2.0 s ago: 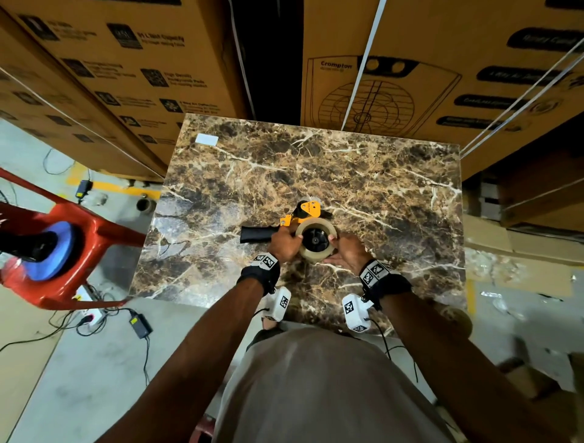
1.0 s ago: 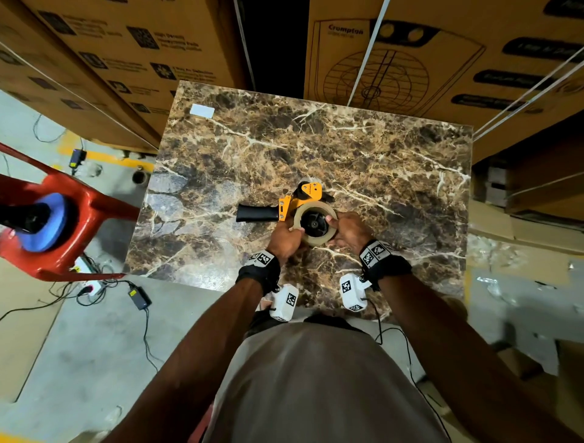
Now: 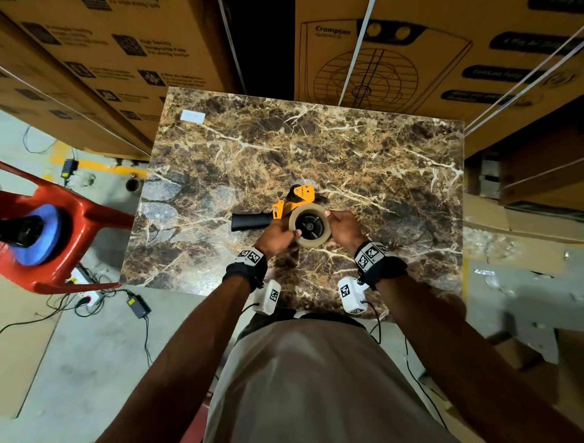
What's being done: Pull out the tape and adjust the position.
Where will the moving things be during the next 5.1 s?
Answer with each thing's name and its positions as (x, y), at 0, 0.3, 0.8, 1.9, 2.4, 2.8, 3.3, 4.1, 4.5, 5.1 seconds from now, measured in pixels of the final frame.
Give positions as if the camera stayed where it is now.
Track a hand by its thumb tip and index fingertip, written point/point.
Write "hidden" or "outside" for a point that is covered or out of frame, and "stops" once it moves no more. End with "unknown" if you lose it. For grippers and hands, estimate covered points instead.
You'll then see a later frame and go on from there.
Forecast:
left hand: (300, 232)/(304, 225) (301, 231)/(301, 229) (310, 241)/(297, 219) (317, 246)/(304, 213) (302, 244)/(304, 203) (304, 245)/(296, 217) (310, 252)/(293, 220) (308, 247)/(297, 205) (302, 244)/(297, 205) (303, 248)/(306, 207)
right hand: (325, 213)/(326, 231) (326, 211)/(335, 224) (326, 214)/(325, 204) (321, 240)/(320, 209) (314, 243)/(316, 204) (321, 242)/(308, 207) (322, 239)/(306, 210) (327, 243)/(325, 219) (318, 244)/(323, 224) (313, 248)/(327, 212)

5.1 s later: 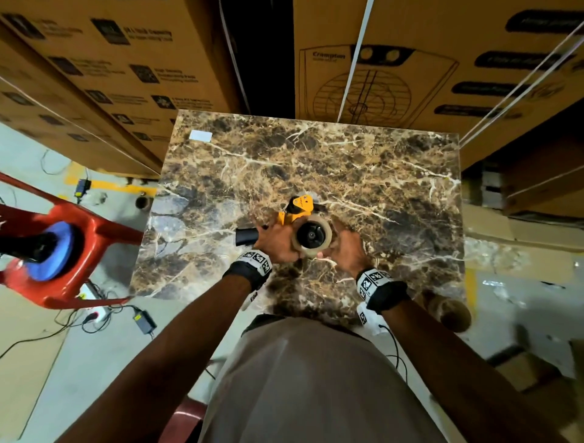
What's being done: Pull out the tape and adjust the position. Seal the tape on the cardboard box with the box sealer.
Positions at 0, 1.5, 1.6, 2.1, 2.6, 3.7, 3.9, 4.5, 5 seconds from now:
orange and black tape dispenser: (290, 217) (292, 217) (293, 218) (295, 216) (295, 212) (278, 209) (274, 215) (276, 229) (289, 231)
roll of clear packing tape: (312, 235) (314, 235) (314, 236) (315, 235) (308, 234) (298, 217) (299, 230) (305, 230) (310, 214)
left hand: (305, 256)/(308, 217) (302, 254)/(297, 222) (302, 254)/(295, 227) (304, 251)/(299, 215) (306, 250)/(310, 223) (284, 238)/(280, 202) (276, 253)/(284, 230) (271, 262)/(260, 247) (264, 251)/(272, 223)
right hand: (316, 256)/(328, 222) (323, 249)/(318, 217) (322, 249)/(318, 217) (317, 251)/(318, 222) (321, 259)/(320, 215) (322, 227)/(307, 200) (323, 242)/(310, 217) (331, 246)/(317, 223) (292, 251)/(300, 240)

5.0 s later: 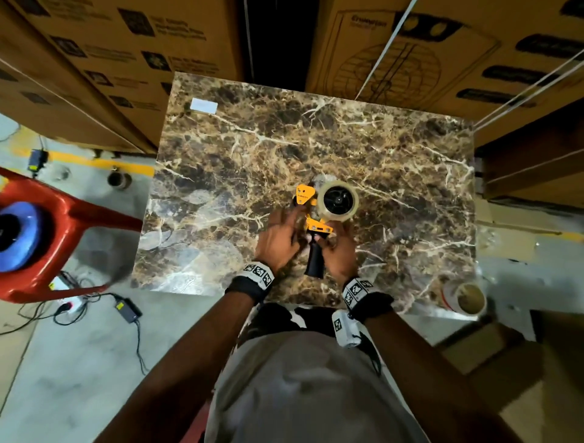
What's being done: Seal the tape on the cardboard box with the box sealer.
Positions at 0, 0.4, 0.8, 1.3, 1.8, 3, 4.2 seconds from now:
orange and black tape dispenser: (315, 217) (314, 217) (317, 216) (351, 149) (395, 112) (390, 113) (397, 110)
roll of clear packing tape: (338, 200) (331, 197) (329, 193) (363, 111) (415, 60) (404, 70) (411, 72)
left hand: (289, 239)/(297, 209) (290, 239)/(294, 216) (307, 208)/(297, 194) (349, 141)/(334, 77) (408, 107)/(384, 33) (395, 112)/(380, 60) (398, 105)/(370, 90)
right hand: (317, 239)/(324, 227) (315, 241)/(337, 223) (324, 247)/(345, 211) (352, 187)/(403, 124) (390, 158)/(456, 76) (389, 157)/(437, 77) (388, 150)/(437, 73)

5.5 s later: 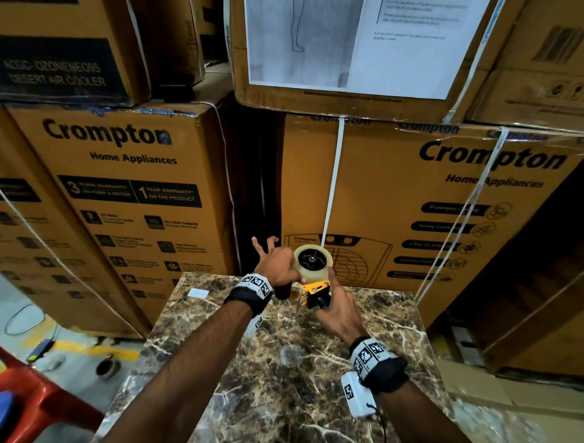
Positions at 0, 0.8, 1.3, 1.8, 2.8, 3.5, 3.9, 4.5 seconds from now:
left hand: (309, 285)/(287, 277) (311, 287)/(287, 270) (309, 289)/(293, 282) (293, 288)/(293, 287) (305, 286)/(296, 287) (304, 288)/(295, 284) (300, 288)/(299, 286) (304, 286)/(306, 268)
right hand: (313, 311)/(329, 263) (310, 310)/(330, 266) (316, 315)/(336, 271) (316, 315)/(333, 271) (315, 312)/(327, 269) (312, 311)/(328, 270) (307, 313)/(330, 271) (315, 300)/(334, 300)

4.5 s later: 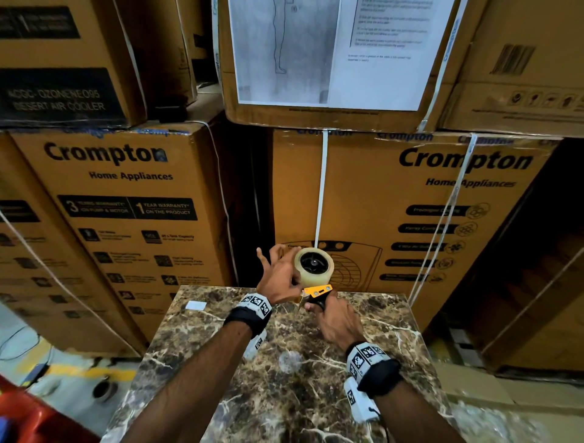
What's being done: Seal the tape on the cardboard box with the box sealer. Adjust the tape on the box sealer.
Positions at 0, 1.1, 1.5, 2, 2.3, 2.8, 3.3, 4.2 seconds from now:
orange and black tape dispenser: (312, 289) (314, 326) (311, 366) (309, 373) (308, 371) (310, 375) (310, 370) (297, 386)
roll of clear packing tape: (314, 266) (327, 320) (319, 360) (316, 369) (316, 368) (319, 371) (322, 361) (315, 363)
left hand: (298, 289)/(299, 272) (291, 319)/(291, 325) (286, 356)/(282, 360) (286, 360)/(283, 362) (290, 352)/(287, 358) (291, 358)/(288, 359) (281, 360)/(281, 361) (274, 410)/(269, 422)
right hand: (308, 302)/(327, 302) (324, 341)/(326, 343) (320, 370)/(326, 373) (317, 372)/(316, 382) (322, 368)/(323, 389) (321, 372)/(323, 390) (319, 375)/(319, 377) (310, 404)/(310, 396)

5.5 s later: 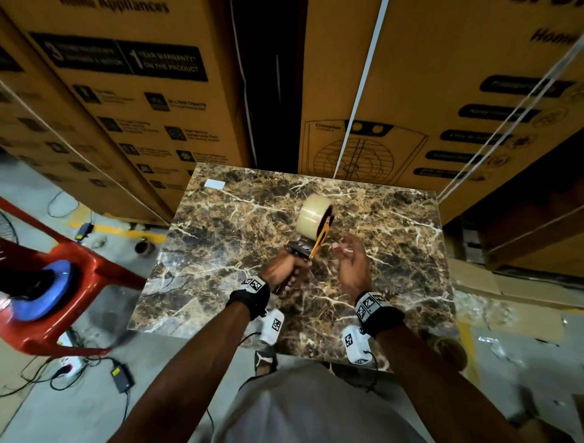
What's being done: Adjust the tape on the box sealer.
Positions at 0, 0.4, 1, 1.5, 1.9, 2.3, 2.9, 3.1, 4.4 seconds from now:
orange and black tape dispenser: (312, 241) (305, 230) (307, 235) (307, 226) (312, 222) (312, 222) (316, 224) (316, 224) (316, 233)
roll of clear packing tape: (314, 216) (291, 207) (293, 212) (292, 203) (297, 199) (298, 199) (303, 200) (303, 200) (307, 206)
right hand: (335, 245)/(339, 235) (343, 223)/(343, 213) (341, 235)/(333, 248) (340, 240)/(333, 243) (345, 225)/(336, 233) (351, 235)/(344, 233) (352, 246)/(347, 241) (351, 251)/(345, 247) (342, 255)/(336, 253)

